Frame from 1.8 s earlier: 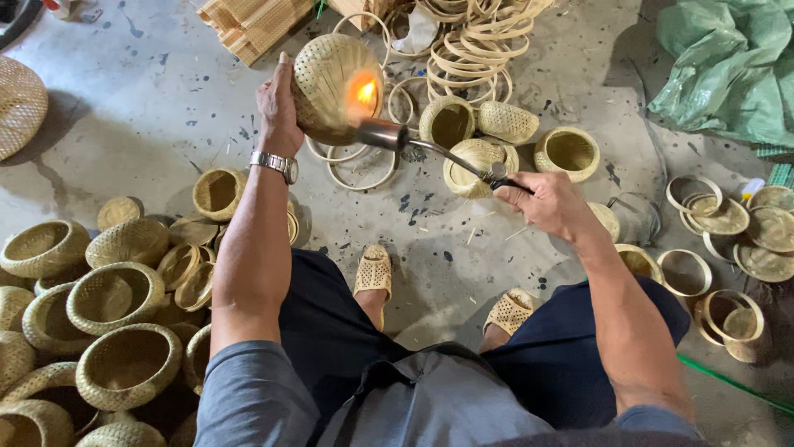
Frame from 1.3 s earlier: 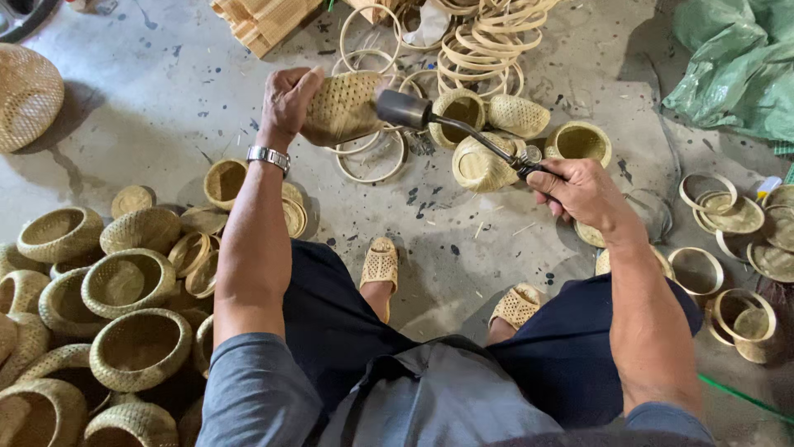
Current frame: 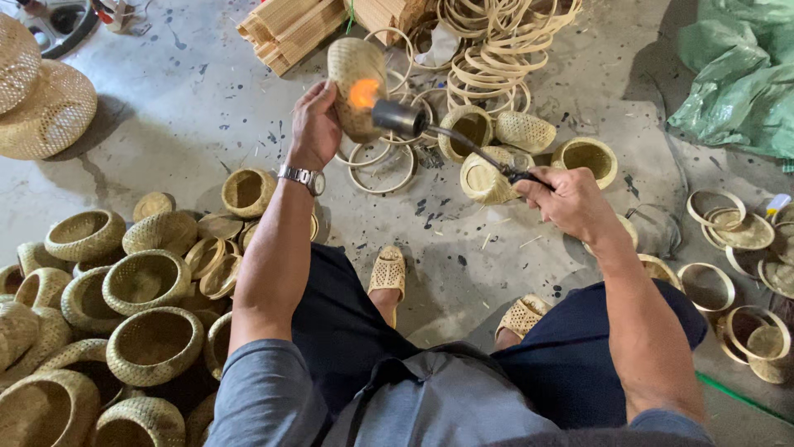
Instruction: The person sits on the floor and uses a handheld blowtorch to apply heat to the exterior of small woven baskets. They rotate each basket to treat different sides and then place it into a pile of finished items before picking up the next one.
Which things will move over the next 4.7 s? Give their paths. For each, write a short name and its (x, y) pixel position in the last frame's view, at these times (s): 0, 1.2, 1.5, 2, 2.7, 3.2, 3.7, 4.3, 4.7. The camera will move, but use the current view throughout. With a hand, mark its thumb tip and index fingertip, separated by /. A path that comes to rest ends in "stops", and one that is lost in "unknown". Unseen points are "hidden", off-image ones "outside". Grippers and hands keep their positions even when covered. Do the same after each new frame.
handheld blowtorch: (462, 140) (491, 122) (483, 134) (467, 141) (460, 128) (465, 105) (490, 108) (490, 125) (459, 146)
small round woven basket: (357, 88) (338, 88) (343, 111) (351, 112) (340, 94) (342, 97) (351, 86) (336, 84) (338, 68)
left hand: (327, 81)/(340, 77) (277, 74)/(290, 63) (291, 85)/(308, 79) (324, 91)/(335, 85) (294, 75)/(305, 75) (297, 75)/(311, 69) (307, 78)/(320, 70) (276, 84)/(292, 71) (293, 74)/(307, 62)
right hand: (520, 184)/(522, 183) (543, 180)/(546, 199) (539, 183)/(541, 198) (518, 181)/(521, 178) (512, 176)/(513, 172) (526, 155)/(528, 167) (533, 158)/(537, 171) (541, 164)/(545, 183) (513, 179)/(513, 186)

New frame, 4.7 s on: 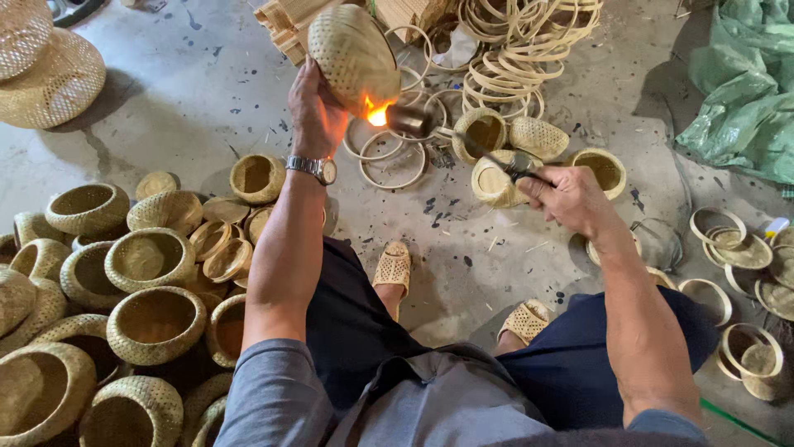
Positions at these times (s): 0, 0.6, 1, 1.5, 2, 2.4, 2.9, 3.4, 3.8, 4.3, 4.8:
handheld blowtorch: (471, 145) (507, 98) (503, 110) (499, 123) (485, 122) (500, 102) (534, 101) (507, 62) (521, 76) (522, 93) (459, 158)
small round woven basket: (354, 60) (365, 90) (359, 63) (365, 75) (427, 100) (384, 113) (248, 117) (432, 119) (477, 155) (404, 127) (377, 113)
left hand: (307, 62)/(322, 51) (310, 63)/(325, 59) (315, 59)/(328, 50) (372, 123)/(383, 111) (409, 154)/(411, 154) (394, 157)/(396, 156) (278, 153)/(274, 143) (449, 186)/(455, 165) (465, 164)/(438, 115) (381, 132)/(376, 122) (390, 149)/(338, 110)
right hand: (524, 182)/(523, 189) (555, 149)/(557, 171) (544, 167)/(545, 183) (552, 167)/(558, 163) (517, 159)/(539, 158) (553, 164)/(568, 169) (569, 156)/(580, 164) (490, 123)/(507, 137) (508, 144)/(534, 150) (546, 151)/(555, 146) (513, 184)/(514, 167)

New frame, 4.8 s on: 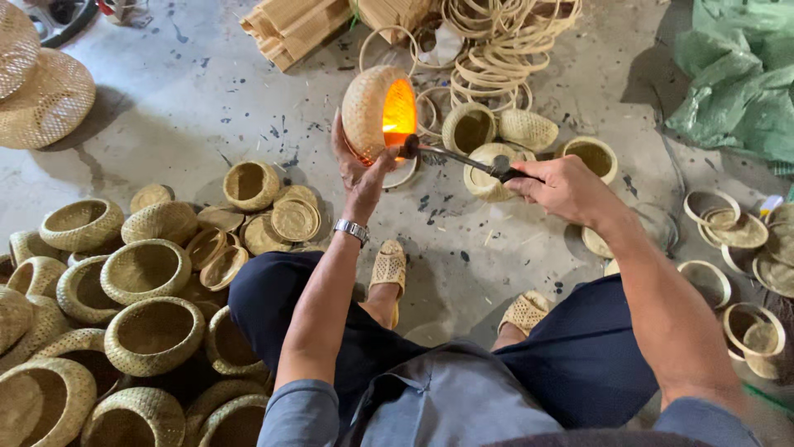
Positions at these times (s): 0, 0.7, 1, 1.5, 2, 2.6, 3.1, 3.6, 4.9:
handheld blowtorch: (462, 158) (535, 109) (537, 107) (573, 91) (736, 53) (686, 95) hidden hidden (789, 79)
small round woven basket: (378, 115) (511, 196) (522, 200) (513, 174) (222, 165) (140, 300) (230, 323) outside hidden
left hand: (392, 150)/(340, 114) (471, 183)/(475, 186) (479, 175)/(487, 183) (505, 228)/(506, 208) (256, 196)/(226, 179) (192, 326)/(153, 312) (275, 353)/(248, 334) (62, 413)/outside (447, 191)/(449, 154)
right hand: (516, 182)/(515, 164) (541, 177)/(568, 181) (547, 181)/(573, 179) (582, 154)/(591, 163) (694, 134)/(696, 154) (670, 145)/(673, 159) (548, 149)/(556, 157) (584, 129)/(591, 137) (741, 173)/(739, 189)

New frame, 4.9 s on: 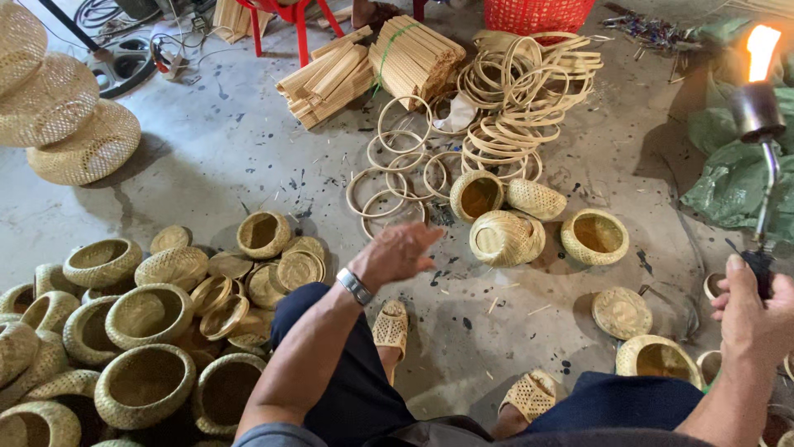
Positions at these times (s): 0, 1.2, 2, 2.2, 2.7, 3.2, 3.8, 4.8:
handheld blowtorch: (769, 180) (742, 192) (748, 190) (749, 189) (752, 191) (753, 189) (758, 184) (748, 187)
left hand: (437, 266)/(441, 230) (455, 318)/(462, 284) (454, 321)/(457, 289) (454, 321)/(458, 290) (452, 320)/(457, 289) (451, 318)/(458, 289) (473, 272)/(476, 244) (501, 258)/(520, 225)
right hand: (732, 267)/(733, 282) (714, 267)/(714, 279) (717, 266)/(715, 277) (718, 266)/(714, 277) (719, 265)/(717, 277) (720, 263)/(717, 275) (723, 262)/(722, 273) (724, 263)/(724, 273)

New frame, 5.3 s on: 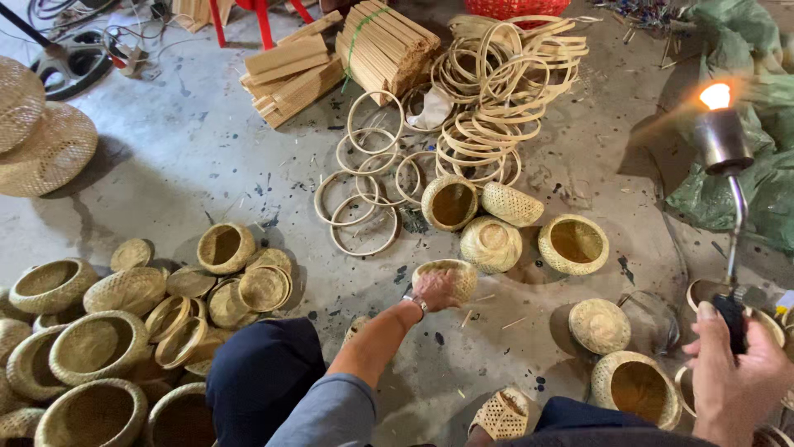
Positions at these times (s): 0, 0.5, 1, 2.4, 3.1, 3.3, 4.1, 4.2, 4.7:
handheld blowtorch: (738, 221) (711, 228) (691, 235) (666, 241) (489, 259) (464, 253) (490, 244) (482, 247) (472, 252)
small round woven basket: (444, 281) (426, 282) (382, 260) (299, 210) (317, 196) (326, 202) (310, 224) (303, 218) (278, 206)
left hand: (461, 308)/(453, 274) (456, 278)/(449, 260) (409, 226)/(399, 221) (278, 168)/(301, 174) (279, 161)/(297, 158) (286, 161)/(298, 166) (276, 171)/(280, 181) (270, 177)/(278, 172) (243, 172)/(273, 154)
right hand: (706, 314)/(704, 324) (681, 318)/(680, 331) (670, 317)/(667, 332) (655, 318)/(660, 336) (554, 330)/(557, 325) (522, 320)/(531, 311) (551, 314)/(559, 302) (552, 319)/(559, 311) (537, 322)/(545, 323)

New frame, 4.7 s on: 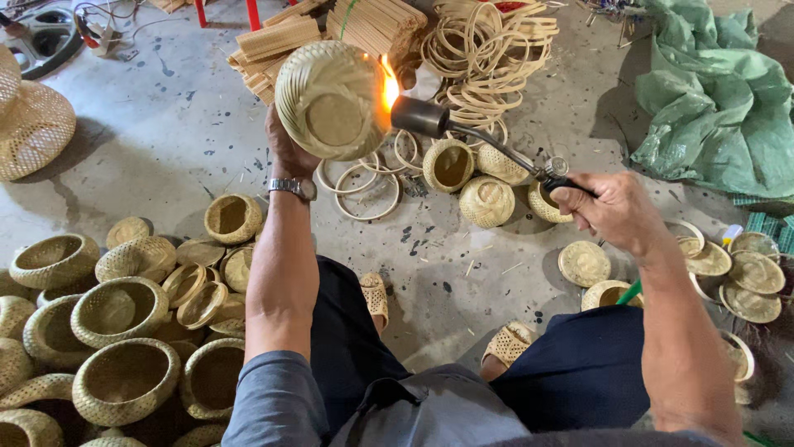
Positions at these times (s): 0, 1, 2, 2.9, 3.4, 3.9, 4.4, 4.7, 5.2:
handheld blowtorch: (496, 144) (504, 127) (485, 130) (475, 141) (470, 145) (474, 140) (488, 145) (498, 142) (506, 138)
small round woven basket: (333, 101) (352, 111) (346, 97) (345, 92) (334, 82) (329, 78) (333, 83) (336, 104) (361, 134)
left hand: (282, 92)/(310, 75) (297, 92)/(317, 83) (368, 129)/(365, 119) (352, 108)/(348, 89) (308, 95)/(316, 86) (287, 101)/(297, 85) (285, 104)/(301, 87) (283, 103)/(299, 88) (324, 113)/(339, 103)
right hand: (555, 192)/(559, 199) (552, 177)/(554, 190) (534, 167)/(545, 162) (520, 179)/(525, 177) (510, 189)/(514, 188) (514, 190)/(517, 199) (534, 188)/(536, 202) (551, 186)/(553, 206) (559, 179)/(559, 196)

